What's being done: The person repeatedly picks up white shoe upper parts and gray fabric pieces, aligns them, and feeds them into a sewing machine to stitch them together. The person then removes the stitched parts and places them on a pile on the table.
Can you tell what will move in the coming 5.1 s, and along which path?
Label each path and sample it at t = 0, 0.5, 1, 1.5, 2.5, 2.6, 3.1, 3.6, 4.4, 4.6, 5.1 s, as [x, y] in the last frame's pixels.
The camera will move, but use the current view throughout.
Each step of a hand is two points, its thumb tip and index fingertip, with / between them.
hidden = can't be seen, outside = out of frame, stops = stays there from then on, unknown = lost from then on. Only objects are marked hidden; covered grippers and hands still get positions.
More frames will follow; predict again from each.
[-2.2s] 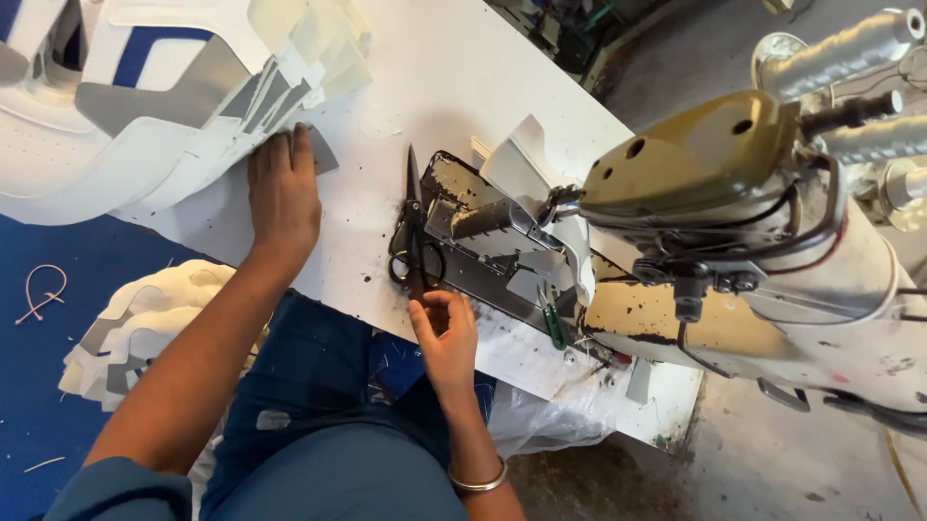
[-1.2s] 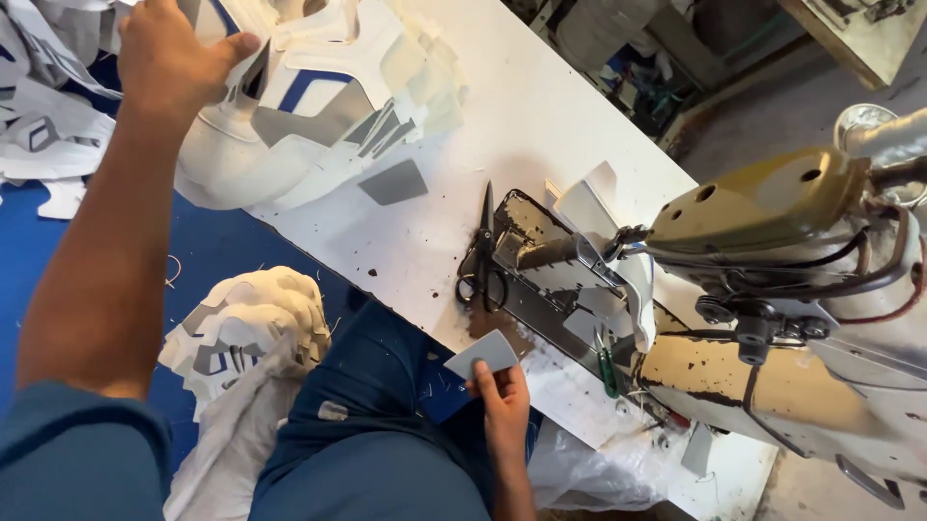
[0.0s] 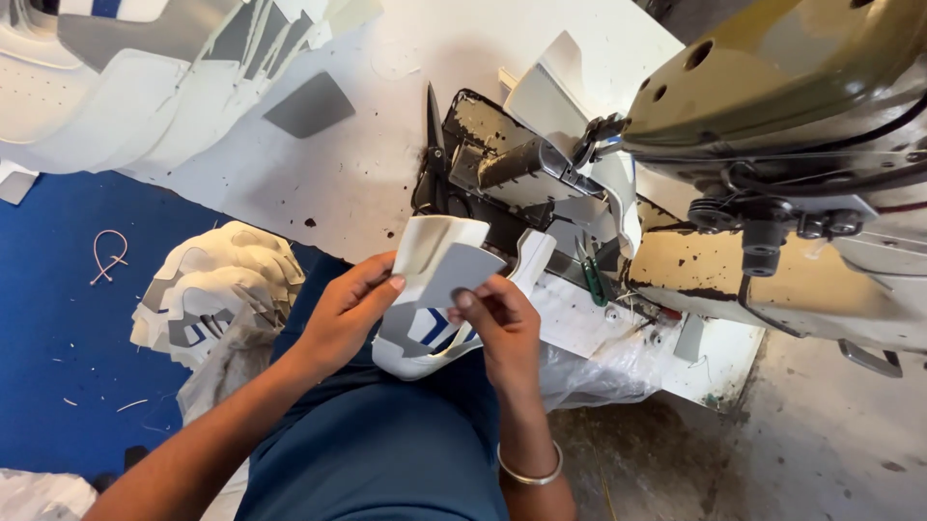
black scissors: [436, 166] [436, 166] [436, 166] [436, 166] [436, 166] [436, 166] [436, 166] [436, 166] [436, 166] [438, 173] [442, 188]
gray fabric piece: [459, 278] [429, 264] [431, 273] [436, 304] [543, 200] [547, 194] [550, 160] [561, 145] [544, 125] [556, 95] [556, 95]
white shoe upper with blue stripes: [587, 130] [587, 130] [587, 130] [587, 130] [587, 130] [587, 130] [587, 130] [587, 130] [587, 130] [587, 130] [524, 25]
white shoe upper with blue stripes: [435, 304] [431, 307] [444, 311] [458, 324] [535, 256] [536, 249] [541, 222] [556, 220] [574, 158] [599, 127] [599, 127]
left hand: [399, 283]/[417, 258] [408, 288]/[427, 265] [409, 300]/[426, 282] [437, 302]/[443, 258] [544, 223]/[568, 187] [545, 215]/[568, 184] [537, 203]/[556, 162] [562, 157]/[601, 127] [566, 148]/[567, 89] [537, 155]/[527, 104] [533, 22]/outside
right hand: [467, 298]/[472, 291] [436, 288]/[442, 265] [438, 309]/[446, 287] [443, 340]/[457, 320] [535, 256]/[559, 223] [538, 251]/[560, 219] [543, 230]/[584, 208] [576, 207]/[590, 184] [614, 186]/[636, 161] [613, 212]/[636, 211] [435, 236]/[455, 224]

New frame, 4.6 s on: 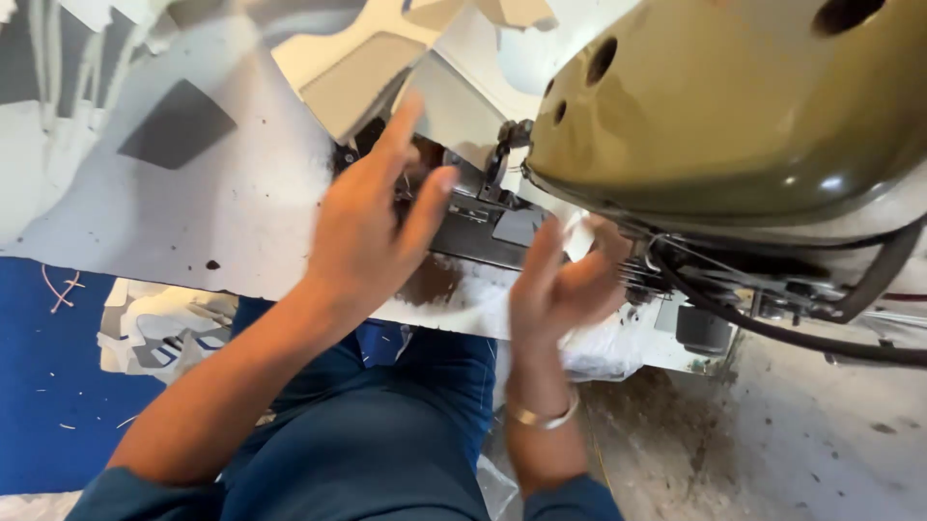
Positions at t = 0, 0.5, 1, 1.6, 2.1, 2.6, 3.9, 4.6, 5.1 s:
black scissors: [358, 181] [370, 197] [408, 140] [396, 158] [398, 174] stops
gray fabric piece: [177, 124] [177, 124] [177, 124] [177, 124] [289, 258] [424, 318] [382, 290] [367, 297] [361, 325]
white shoe upper with blue stripes: [384, 51] outside outside hidden hidden hidden hidden hidden hidden
white shoe upper with blue stripes: hidden hidden hidden outside outside outside [382, 337] [386, 340] [398, 350]
left hand: [446, 170]/[424, 106] outside [368, 26]/outside outside [290, 262]/[293, 249] outside [332, 318]/[356, 289] [341, 335]/[363, 308] [359, 331]/[358, 278]
right hand: [559, 217]/[585, 215] [368, 255]/[393, 235] [365, 203]/[373, 196] [373, 209]/[405, 215] [352, 312]/[368, 274] [424, 329]/[428, 322] [397, 317]/[405, 300] [382, 328]/[416, 286] [384, 354]/[401, 330]

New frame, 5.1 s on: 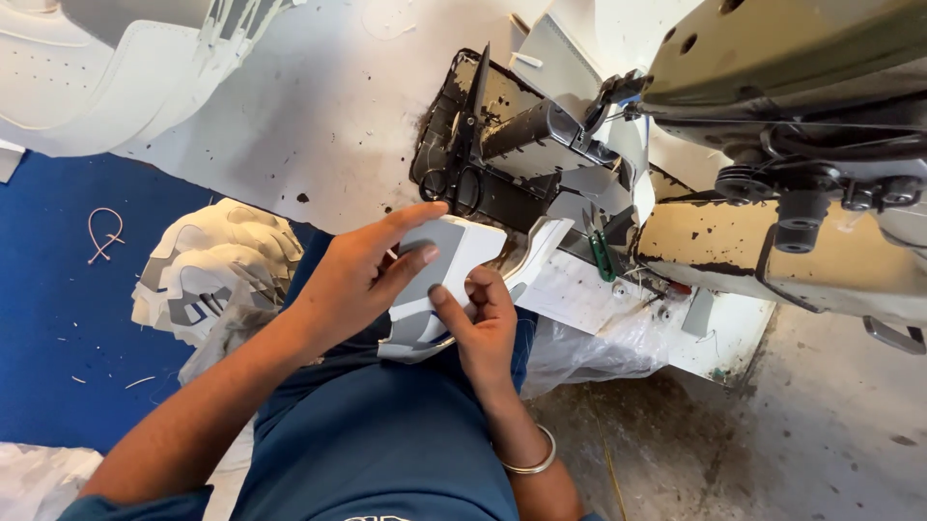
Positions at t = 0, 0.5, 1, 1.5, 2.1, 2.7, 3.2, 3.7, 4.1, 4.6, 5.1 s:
black scissors: [462, 142] [462, 142] [462, 142] [462, 142] [462, 142] [462, 142] [464, 136] [465, 131] [471, 163] [483, 103] [460, 129]
gray fabric piece: [555, 65] [555, 65] [555, 65] [555, 65] [555, 65] [555, 65] [555, 65] [477, 37] outside outside hidden
gray fabric piece: [429, 258] [453, 285] [560, 194] [589, 121] [594, 110] [616, 78] [569, 63] [582, 17] stops
white shoe upper with blue stripes: [597, 101] [597, 101] [597, 101] [597, 101] [597, 101] [597, 101] [597, 101] outside outside outside hidden
white shoe upper with blue stripes: [452, 292] [467, 308] [524, 263] [530, 223] [549, 208] [593, 192] [589, 109] [708, 233] stops
left hand: [434, 256]/[441, 205] [453, 281]/[466, 248] [542, 220]/[566, 183] [556, 172]/[578, 148] [561, 151]/[579, 109] [585, 132]/[611, 78] [585, 107]/[584, 34] outside outside outside outside
right hand: [440, 295]/[456, 276] [456, 318]/[479, 295] [530, 256]/[558, 232] [553, 211]/[573, 189] [572, 199]/[602, 170] [616, 166]/[639, 145] [632, 143]/[654, 117] [417, 186]/[454, 168] [451, 221]/[471, 219] [446, 172]/[442, 179] [464, 191]/[489, 179]

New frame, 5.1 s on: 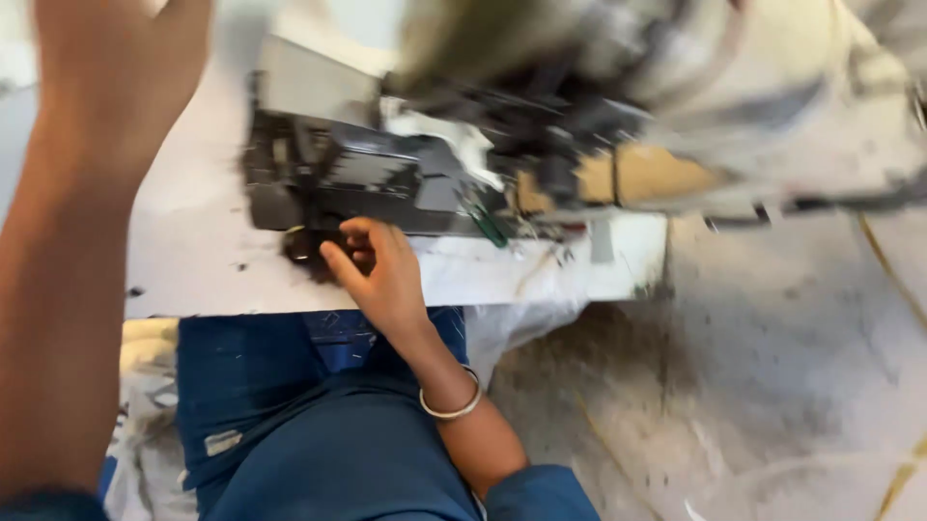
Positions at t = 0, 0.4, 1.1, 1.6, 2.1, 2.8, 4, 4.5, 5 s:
black scissors: [311, 195] [377, 260] stops
clear plastic bag: [521, 318] [521, 318] [515, 381] [501, 389] [507, 381] [537, 349] stops
stack of gray fabric pieces: hidden hidden hidden hidden [498, 356] [565, 409] [319, 272] [318, 212] [304, 189]
left hand: [179, 7]/outside [467, 394]/[472, 379] [423, 365]/[422, 375] [432, 382]/[441, 378] [438, 377]/[444, 374] [466, 395]/[462, 363] [207, 174]/[137, 150] [281, 315]/[246, 279] [282, 319]/[269, 297]
right hand: [335, 249]/[358, 230] [578, 379]/[562, 376] [520, 338]/[522, 331] [474, 348]/[500, 336] [489, 355]/[509, 342] [546, 415]/[551, 386] [302, 277]/[310, 280] [298, 220]/[298, 218] [277, 214]/[308, 182]

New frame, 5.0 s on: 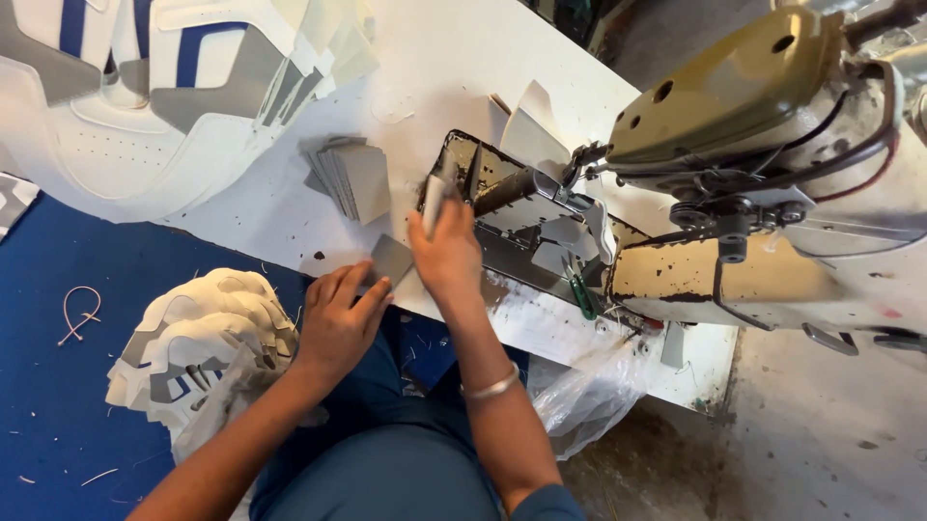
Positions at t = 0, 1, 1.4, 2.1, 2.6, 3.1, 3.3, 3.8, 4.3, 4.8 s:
gray fabric piece: hidden hidden hidden [404, 179] [396, 164] [398, 164] [399, 163] [507, 307] [540, 360] [452, 319]
white shoe upper with blue stripes: [130, 94] [130, 94] [130, 94] [130, 94] [130, 94] [127, 42] [129, 26] [279, 166] [461, 337] [444, 359]
stack of gray fabric pieces: [437, 203] [390, 176] [368, 167] [369, 170] [384, 191] stops
left hand: [391, 305]/[387, 282] [376, 198]/[368, 172] [388, 215]/[393, 183] [366, 199]/[364, 160] [343, 232]/[329, 197] [129, 55]/outside [133, 46]/outside [242, 211]/[234, 167] [404, 330]/[407, 305] [417, 348]/[432, 323]
right hand: [410, 217]/[439, 199] [440, 169]/[439, 172] [396, 219]/[418, 186] [409, 196]/[425, 184] [389, 197]/[422, 182] [391, 186]/[423, 175] [396, 181]/[425, 179] [514, 318]/[515, 305] [550, 375]/[550, 370] [465, 341]/[466, 324]

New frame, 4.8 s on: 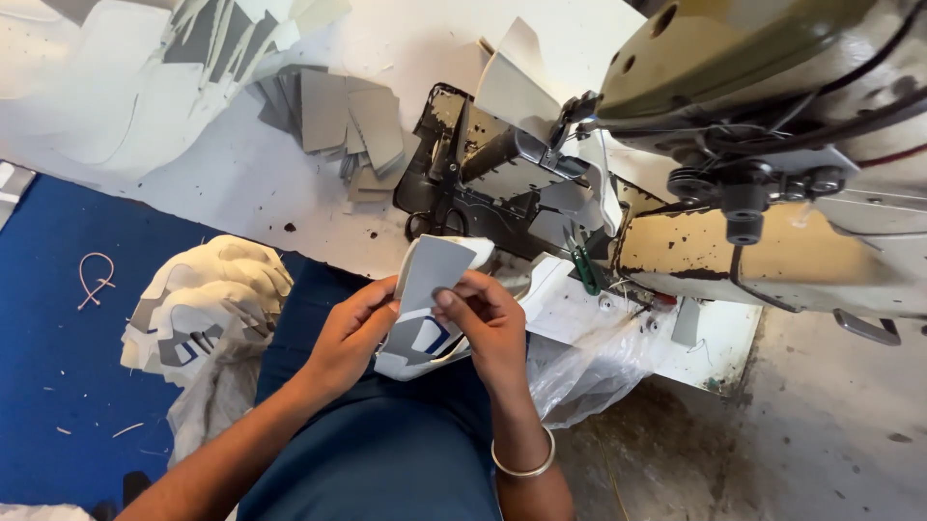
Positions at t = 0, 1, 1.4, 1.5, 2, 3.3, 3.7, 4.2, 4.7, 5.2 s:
black scissors: [448, 181] [448, 181] [448, 181] [448, 181] [448, 181] [448, 181] [449, 180] [450, 178] [452, 177] [469, 122]
gray fabric piece: [514, 95] [514, 95] [514, 95] [514, 95] [514, 95] [514, 95] [514, 95] [514, 95] [439, 86] [480, 45]
gray fabric piece: [433, 275] [428, 307] [455, 338] [458, 337] [498, 251] [535, 131] [517, 121] [524, 95] [522, 84] [522, 84]
white shoe upper with blue stripes: [565, 123] [565, 123] [565, 123] [565, 123] [565, 123] [565, 123] [565, 123] [565, 123] [489, 29] outside
white shoe upper with blue stripes: [427, 318] [450, 334] [479, 357] [480, 355] [504, 300] [531, 213] [553, 173] [563, 108] stops
left hand: [396, 306]/[414, 280] [414, 329]/[418, 291] [458, 341]/[463, 293] [463, 341]/[468, 290] [499, 270]/[522, 229] [536, 155]/[571, 120] [533, 168]/[547, 116] [532, 135]/[527, 76] [486, 29]/[470, 14] [486, 42]/[491, 2]
right hand: [448, 300]/[450, 281] [437, 343]/[448, 324] [462, 367]/[476, 350] [463, 368]/[477, 352] [495, 298]/[505, 280] [550, 206]/[568, 180] [579, 187]/[597, 165] [586, 205]/[612, 192] [434, 232]/[463, 220] [418, 200]/[431, 201]

